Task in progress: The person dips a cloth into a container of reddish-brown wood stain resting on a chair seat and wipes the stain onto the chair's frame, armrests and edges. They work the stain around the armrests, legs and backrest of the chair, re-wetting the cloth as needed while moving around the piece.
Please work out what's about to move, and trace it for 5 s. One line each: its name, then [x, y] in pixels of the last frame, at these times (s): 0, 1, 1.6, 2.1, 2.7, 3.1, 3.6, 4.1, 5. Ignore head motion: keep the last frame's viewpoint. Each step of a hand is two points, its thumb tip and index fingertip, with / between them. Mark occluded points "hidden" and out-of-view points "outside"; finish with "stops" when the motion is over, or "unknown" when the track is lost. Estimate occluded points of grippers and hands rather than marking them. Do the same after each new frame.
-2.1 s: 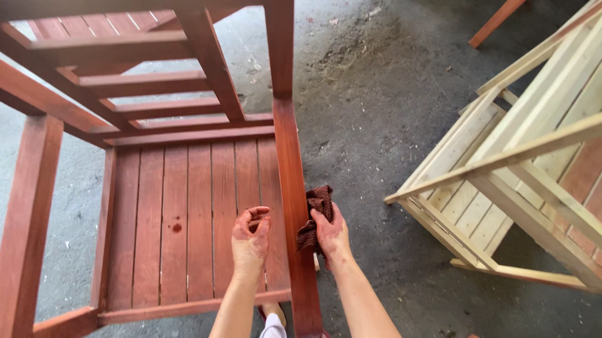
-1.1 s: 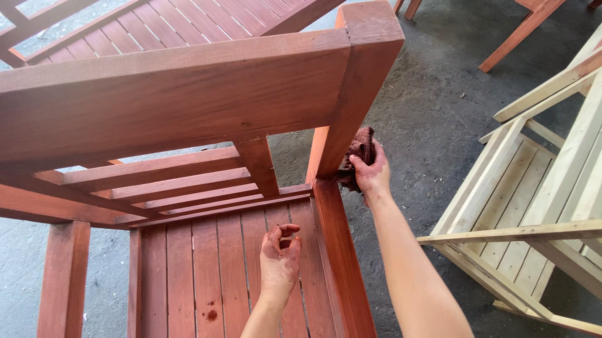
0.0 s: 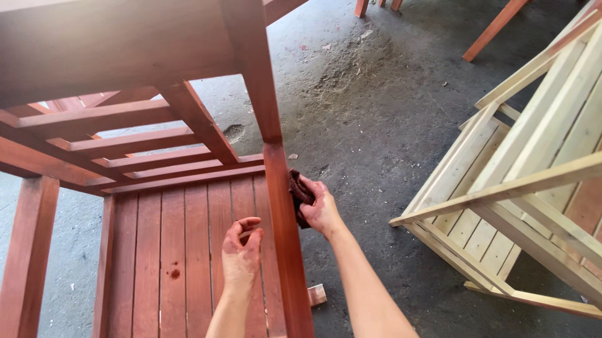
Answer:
stain-soaked reddish-brown cloth: [301, 197] [320, 326] outside outside outside outside outside outside outside
left hand: [259, 229]/[258, 222] outside/[277, 313] outside outside outside outside outside outside outside
right hand: [304, 204]/[299, 177] [328, 329]/[317, 298] outside outside outside outside outside outside outside

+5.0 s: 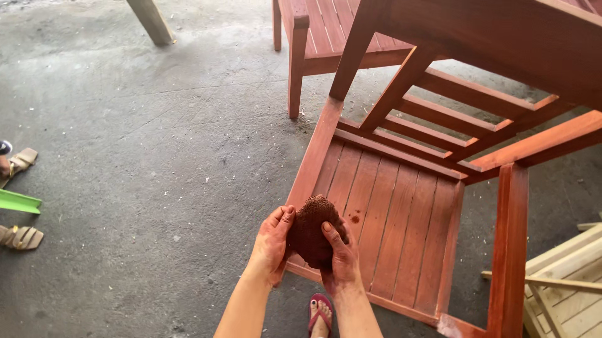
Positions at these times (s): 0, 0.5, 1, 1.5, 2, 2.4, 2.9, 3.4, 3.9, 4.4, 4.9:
stain-soaked reddish-brown cloth: [315, 232] [281, 267] [281, 261] [302, 211] [321, 158] [331, 129] [334, 119] [331, 122] [321, 155] [297, 222] [280, 265]
left hand: [291, 207]/[301, 212] [278, 254]/[273, 247] [274, 238]/[266, 242] [294, 188]/[287, 194] [311, 136]/[305, 145] [319, 106]/[313, 117] [329, 109]/[323, 108] [324, 110]/[319, 110] [314, 143]/[309, 140] [291, 208]/[287, 201] [274, 253]/[271, 238]
right hand: [327, 224]/[325, 208] [283, 263]/[305, 255] [288, 248]/[305, 248] [310, 197]/[322, 200] [328, 143]/[336, 147] [338, 113]/[345, 118] [338, 111]/[357, 107] [338, 111]/[349, 113] [328, 146]/[339, 150] [306, 212]/[317, 214] [287, 256]/[301, 254]

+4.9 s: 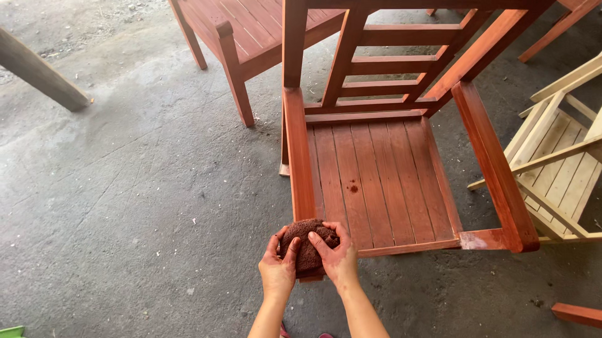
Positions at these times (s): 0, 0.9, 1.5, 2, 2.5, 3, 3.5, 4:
stain-soaked reddish-brown cloth: [308, 246] [309, 280] [350, 301] [384, 309] [352, 280] [327, 263] [313, 201] [306, 142]
left hand: [297, 238]/[287, 228] [301, 286]/[293, 275] [337, 289]/[338, 290] [365, 289]/[368, 294] [302, 258]/[295, 253] [274, 229]/[271, 225] [285, 180]/[282, 179] [271, 154]/[269, 152]
right hand: [311, 233]/[321, 228] [310, 288]/[329, 268] [370, 293]/[359, 280] [424, 304]/[380, 278] [363, 270]/[347, 263] [335, 248]/[328, 247] [318, 182]/[314, 186] [308, 123]/[317, 136]

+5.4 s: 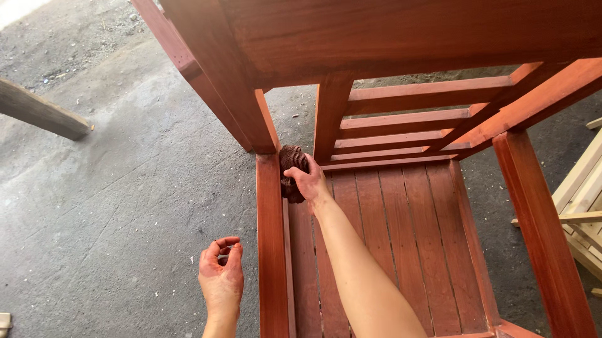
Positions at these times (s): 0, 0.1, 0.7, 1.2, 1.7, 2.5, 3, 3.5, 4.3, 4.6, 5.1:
stain-soaked reddish-brown cloth: [293, 172] [293, 176] [303, 289] outside outside outside outside outside [254, 173] [248, 148] [255, 200]
left hand: [238, 245]/[237, 241] [237, 249]/[237, 245] [238, 284]/[240, 280] outside outside outside outside outside/[255, 325] [252, 156]/[249, 158] [248, 136]/[239, 133] [259, 196]/[251, 183]
right hand: [288, 172]/[290, 159] [287, 177]/[289, 165] [298, 297]/[301, 266] outside outside outside outside [318, 313]/[318, 304] [313, 237]/[310, 232] [320, 217]/[317, 212] [316, 222]/[315, 217]

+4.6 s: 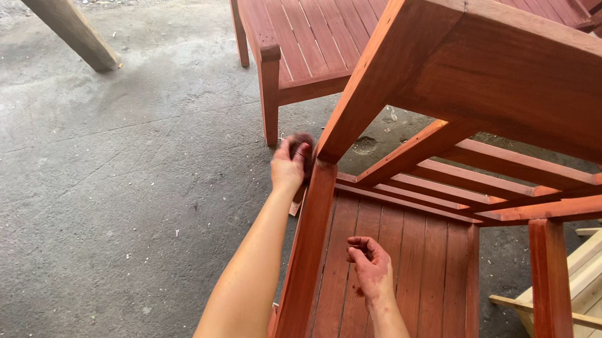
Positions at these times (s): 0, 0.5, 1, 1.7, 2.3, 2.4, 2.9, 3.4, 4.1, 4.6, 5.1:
stain-soaked reddish-brown cloth: [300, 156] [296, 210] [275, 309] outside outside outside outside outside outside [285, 268] [303, 174]
left hand: [306, 145]/[295, 138] [303, 208]/[297, 192] [283, 308]/[281, 286] outside outside/[273, 327] outside/[272, 333] outside outside outside [294, 267]/[286, 252] [309, 170]/[302, 163]
right hand: [352, 248]/[349, 242] [345, 251]/[344, 245] [344, 304]/[343, 299] outside outside outside outside outside outside [350, 311]/[348, 305] [364, 272]/[360, 266]

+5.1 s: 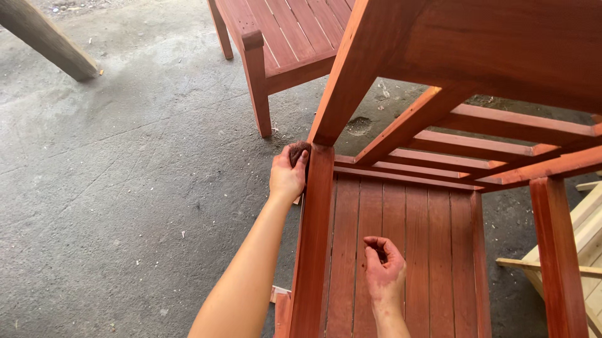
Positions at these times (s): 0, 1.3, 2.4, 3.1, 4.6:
stain-soaked reddish-brown cloth: [299, 157] [324, 187] [317, 174] [310, 291] outside
left hand: [304, 152]/[297, 146] [318, 180]/[294, 154] [310, 154]/[300, 159] [300, 265]/[290, 268] outside
right hand: [370, 246]/[365, 240] [331, 190]/[346, 174] [330, 156]/[342, 154] [324, 278]/[337, 268] outside

